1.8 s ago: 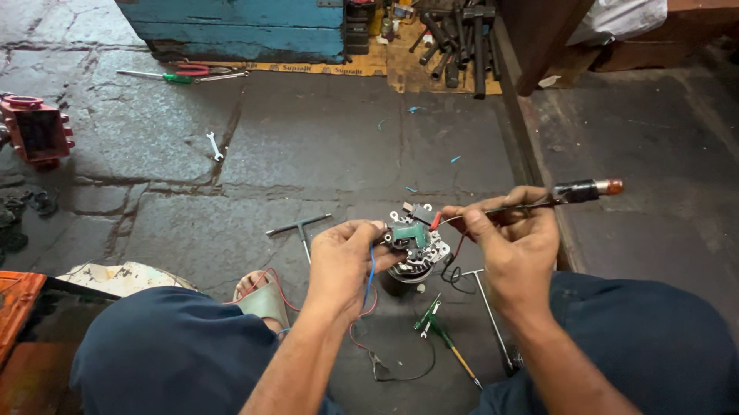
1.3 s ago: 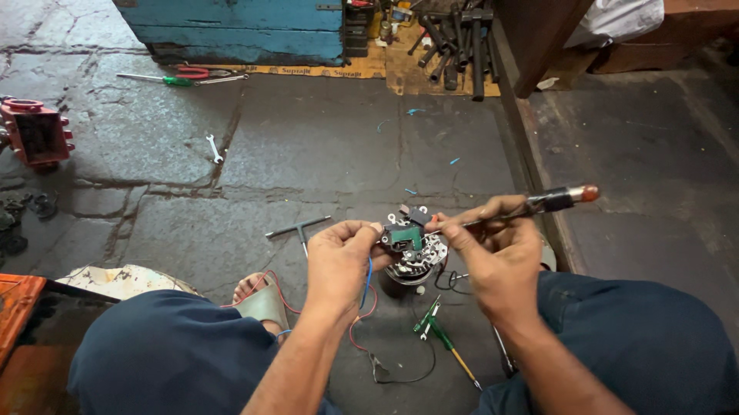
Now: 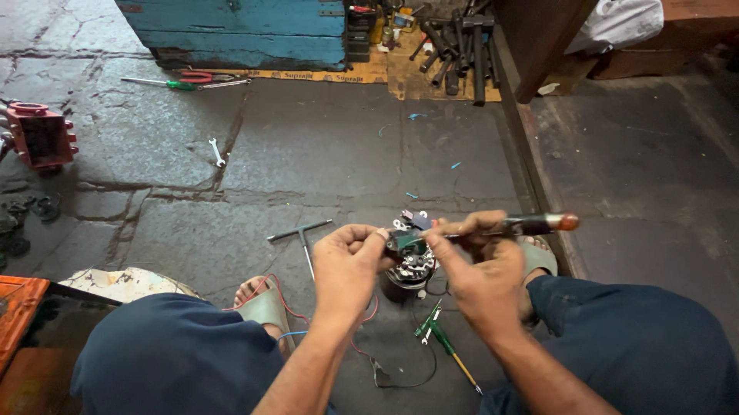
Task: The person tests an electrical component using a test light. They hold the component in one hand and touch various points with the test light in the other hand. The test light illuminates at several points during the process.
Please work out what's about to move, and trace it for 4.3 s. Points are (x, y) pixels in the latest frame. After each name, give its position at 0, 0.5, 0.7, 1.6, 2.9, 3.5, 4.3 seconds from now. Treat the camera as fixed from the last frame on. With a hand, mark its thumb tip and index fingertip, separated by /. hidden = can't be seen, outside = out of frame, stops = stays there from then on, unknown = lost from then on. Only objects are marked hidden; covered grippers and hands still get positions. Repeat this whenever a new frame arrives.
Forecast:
test light with amber bulb: (506, 227) (505, 215) (516, 210) (523, 212) (524, 216) (522, 214) (451, 266)
green and black voltage regulator: (408, 237) (415, 249) (418, 247) (418, 251) (414, 252) (382, 219) (398, 224)
blue wire: (294, 334) (295, 333) (296, 333) (299, 334) (375, 293) (355, 275) (299, 325)
left hand: (382, 231)/(386, 238) (390, 235)/(393, 239) (391, 237)/(395, 241) (394, 241)/(396, 243) (384, 239)/(387, 244) (351, 214)/(355, 219) (372, 226)/(374, 229)
right hand: (435, 239)/(462, 231) (439, 224)/(464, 217) (451, 217)/(475, 210) (461, 215)/(484, 204) (461, 219)/(470, 215) (457, 229)/(468, 222) (398, 254)/(398, 242)

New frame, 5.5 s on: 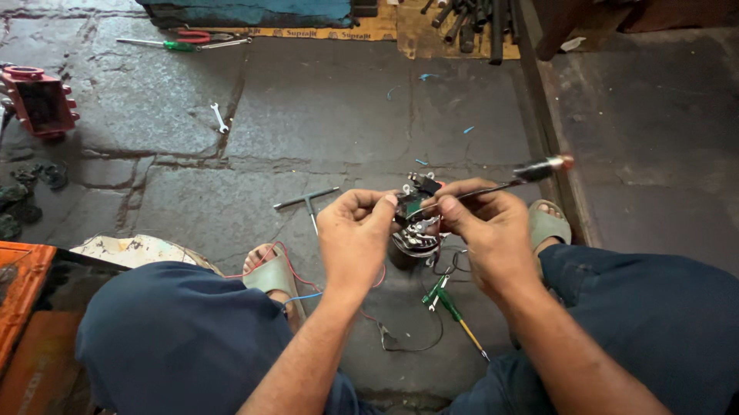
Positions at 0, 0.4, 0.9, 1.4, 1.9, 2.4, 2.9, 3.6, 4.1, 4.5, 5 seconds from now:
test light with amber bulb: (508, 183) (509, 201) (505, 207) (507, 206) (540, 187) (553, 164) (525, 187) (554, 173) (548, 176) (540, 177) (504, 223)
green and black voltage regulator: (415, 201) (420, 210) (420, 209) (421, 209) (427, 209) (430, 211) (429, 212) (415, 199) stops
blue wire: (305, 296) (305, 295) (308, 291) (311, 292) (391, 250) (390, 250) (390, 251) (381, 248) stops
right hand: (445, 199)/(440, 194) (440, 198)/(436, 185) (437, 200)/(433, 184) (440, 200)/(436, 183) (470, 182)/(463, 177) (499, 167)/(494, 165) (454, 191)/(454, 184) (485, 177)/(483, 174) (480, 180)/(477, 175) (470, 187)/(467, 181) (434, 220)/(433, 207)

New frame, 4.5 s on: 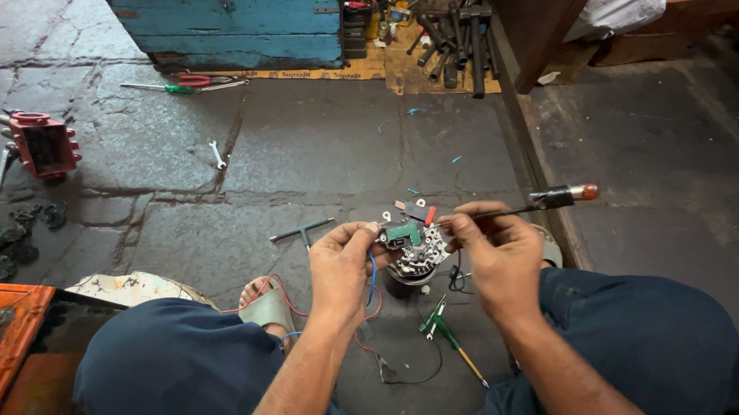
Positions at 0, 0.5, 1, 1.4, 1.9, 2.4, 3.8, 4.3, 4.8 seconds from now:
test light with amber bulb: (523, 207) (491, 253) (477, 265) (472, 273) (472, 272) (475, 281) (501, 278) (489, 192) (457, 204)
blue wire: (373, 279) (372, 278) (372, 278) (372, 278) (373, 278) (373, 278) (374, 281) (377, 279) (291, 328)
right hand: (457, 218)/(454, 212) (424, 251)/(422, 238) (420, 253)/(420, 238) (415, 258)/(419, 244) (414, 258)/(419, 246) (415, 258)/(418, 247) (429, 250)/(432, 240) (461, 217)/(451, 211) (431, 235)/(427, 230)

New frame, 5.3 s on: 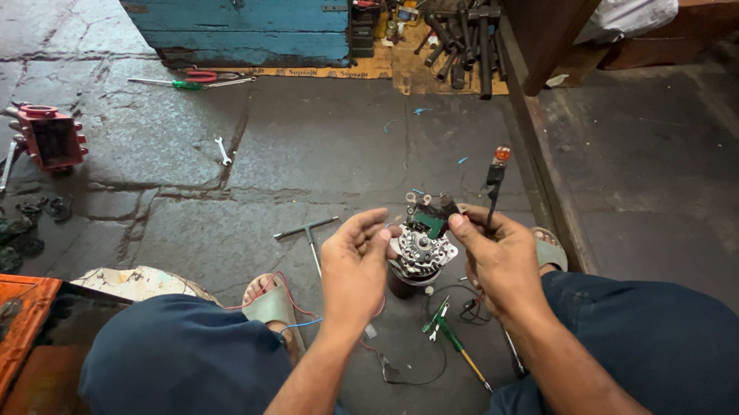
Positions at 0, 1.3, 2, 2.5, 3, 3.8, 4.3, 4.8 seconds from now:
test light with amber bulb: (493, 196) (499, 191) hidden hidden (495, 187) (492, 193) (443, 222) (437, 239)
green and black voltage regulator: (430, 219) (432, 213) (441, 223) (464, 207) (430, 208) (436, 222) (441, 301) (443, 323)
blue wire: (305, 323) (303, 324) (258, 227) (280, 267) (304, 309) (309, 312) stops
left hand: (386, 231)/(387, 214) (385, 215)/(385, 234) (367, 234)/(380, 218) (416, 206)/(411, 197) (401, 233)/(408, 220) (398, 230)/(402, 211) (390, 224)/(388, 217) (390, 221)/(386, 215)
right hand: (456, 220)/(452, 215) (463, 213)/(454, 210) (293, 256)/(301, 248) (396, 211)/(402, 211) (456, 209)/(452, 208) (462, 215)/(467, 193) (442, 268)/(414, 212) (439, 290)/(400, 229)

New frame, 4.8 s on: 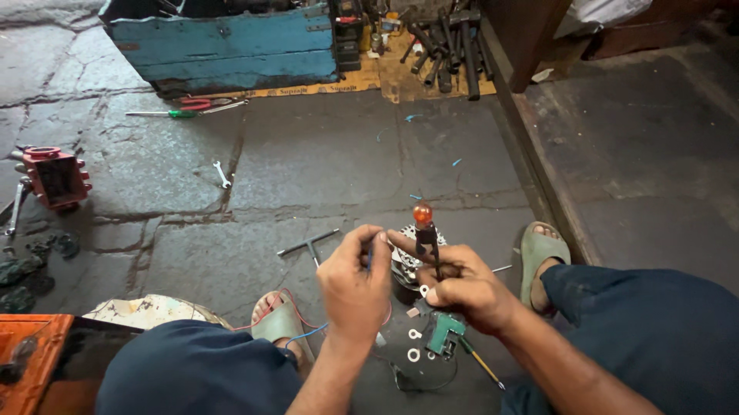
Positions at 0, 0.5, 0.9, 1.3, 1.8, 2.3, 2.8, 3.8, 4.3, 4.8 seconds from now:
test light with amber bulb: (430, 247) (437, 239) (482, 203) (497, 201) (500, 196) (494, 203) (494, 204) (497, 209) stops
green and black voltage regulator: (443, 331) (448, 323) (432, 255) (427, 228) (423, 220) (417, 223) (415, 225) (416, 229) stops
left hand: (381, 233)/(377, 227) (395, 242)/(383, 229) (392, 240)/(385, 233) (389, 243)/(386, 235) (407, 251)/(406, 238) (404, 248)/(396, 236) (402, 250)/(398, 240) (399, 252)/(395, 244) stops
right hand: (436, 298)/(393, 240) (445, 290)/(399, 238) (455, 232)/(439, 215) (456, 219)/(449, 211) (457, 215)/(451, 204) (452, 219)/(449, 213) (449, 223)/(445, 213) (450, 228)/(444, 218) stops

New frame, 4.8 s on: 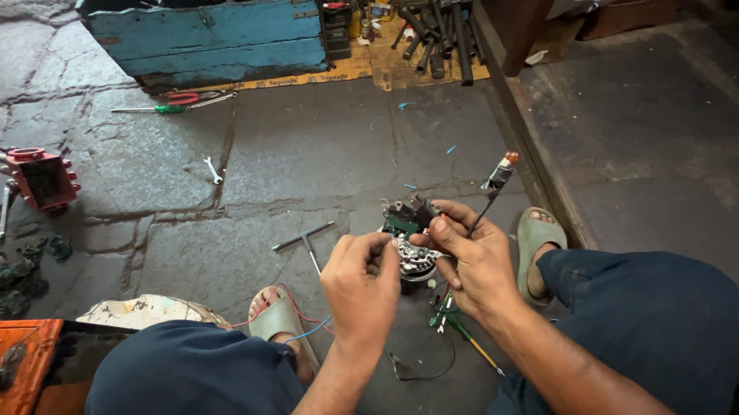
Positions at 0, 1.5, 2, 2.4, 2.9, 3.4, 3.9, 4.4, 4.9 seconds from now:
test light with amber bulb: (490, 199) (475, 215) (476, 214) (483, 198) (532, 238) (513, 259) (506, 267) (499, 273) (530, 250)
left hand: (390, 244)/(384, 238) (404, 244)/(394, 209) (402, 247)/(385, 209) (390, 241)/(375, 207) (394, 241)/(378, 205) stops
right hand: (440, 222)/(436, 208) (448, 221)/(435, 224) (447, 225)/(430, 221) (472, 214)/(459, 204) (461, 228)/(448, 221) (442, 248)/(436, 238) (439, 249)/(436, 235) (439, 256)/(433, 241) (455, 231)/(452, 215)

